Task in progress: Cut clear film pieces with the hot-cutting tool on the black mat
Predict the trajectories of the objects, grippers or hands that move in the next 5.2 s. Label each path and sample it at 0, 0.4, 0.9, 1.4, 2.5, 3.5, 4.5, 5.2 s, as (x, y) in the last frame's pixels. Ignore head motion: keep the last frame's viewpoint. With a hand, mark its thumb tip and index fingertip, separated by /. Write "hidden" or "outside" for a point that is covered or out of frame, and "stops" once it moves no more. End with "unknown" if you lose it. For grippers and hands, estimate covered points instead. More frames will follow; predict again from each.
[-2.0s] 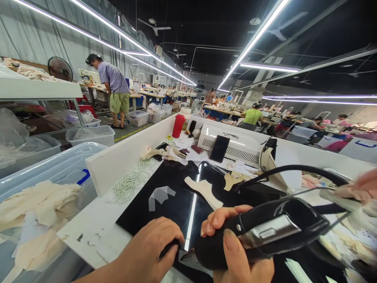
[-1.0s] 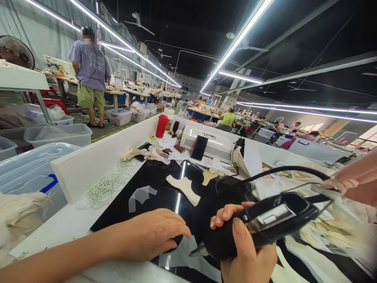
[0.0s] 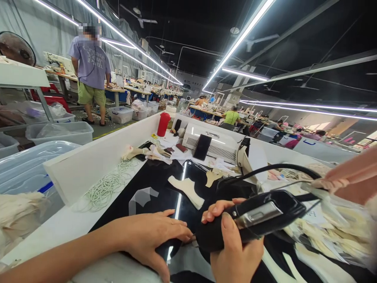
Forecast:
black hot-cutting tool: (249, 220) (249, 228) (242, 233) (276, 231) (272, 234) (281, 263) (302, 244) (279, 244)
clear film piece: (188, 261) (187, 263) (181, 265) (190, 251) (187, 251) (183, 254) (196, 258) (194, 255)
left hand: outside/(196, 247) outside/(198, 247) outside/(199, 249) (172, 253)/(171, 251) outside/(200, 249) outside/(199, 248) (186, 262)/(192, 271) (186, 264)/(193, 274)
right hand: (223, 210)/(234, 205) (222, 218)/(232, 209) (215, 221)/(223, 212) (246, 215)/(258, 211) (240, 219)/(250, 215) (250, 247)/(256, 233) (264, 222)/(280, 222) (246, 226)/(257, 224)

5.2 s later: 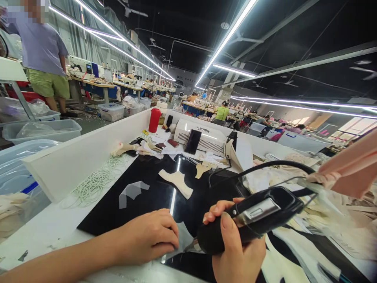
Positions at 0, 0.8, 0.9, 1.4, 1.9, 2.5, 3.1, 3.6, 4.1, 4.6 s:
black hot-cutting tool: (249, 219) (252, 222) (250, 222) (247, 231) (284, 225) (274, 217) (283, 218) (301, 210) outside outside
clear film piece: (181, 239) (184, 234) (183, 235) (183, 233) (188, 238) (187, 236) (188, 236) (186, 235) (181, 235) (174, 211)
left hand: (174, 247)/(180, 256) (170, 261)/(183, 251) (170, 262)/(183, 251) (170, 263)/(184, 252) (172, 277)/(186, 256) (175, 282)/(193, 255) (174, 279)/(191, 253) (178, 232)/(184, 223) (181, 226)/(181, 227) (175, 207)/(176, 194)
right hand: (222, 207)/(233, 205) (223, 208)/(235, 205) (223, 208)/(234, 205) (218, 216)/(227, 209) (245, 205)/(260, 205) (240, 200)/(252, 202) (248, 200)/(259, 202) (266, 202)/(253, 199) (228, 219)/(225, 203) (191, 207)/(189, 214)

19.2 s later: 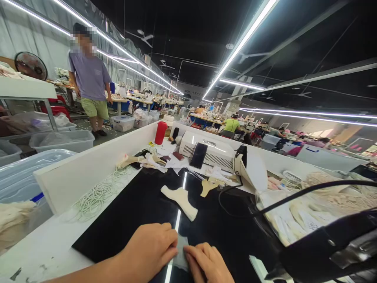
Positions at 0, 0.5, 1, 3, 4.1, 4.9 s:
black hot-cutting tool: (330, 250) (330, 250) (330, 250) (302, 247) (248, 219) (236, 215)
clear film piece: (180, 253) (179, 253) (185, 246) (194, 275) (190, 267) (188, 263)
left hand: (173, 250)/(170, 251) (171, 238)/(167, 247) (186, 259)/(184, 260) (187, 282)/(188, 273) (190, 269)/(183, 274) (188, 268)/(186, 272)

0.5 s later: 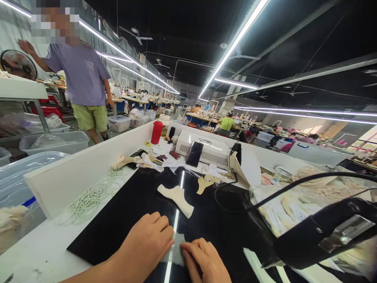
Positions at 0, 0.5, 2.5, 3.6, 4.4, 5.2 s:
black hot-cutting tool: (324, 234) (324, 234) (290, 237) (240, 213) (229, 210) (291, 253)
clear film piece: (177, 250) (182, 243) (191, 271) (187, 264) (185, 259) (191, 275)
left hand: (168, 236)/(165, 245) (183, 255)/(181, 257) (184, 277)/(185, 269) (187, 265)/(180, 270) (184, 264)/(183, 268) outside/(191, 275)
right hand: (186, 251)/(180, 250) (188, 252)/(180, 250) (262, 223)/(296, 202) (222, 202)/(248, 189) (215, 198)/(236, 188) (260, 239)/(293, 219)

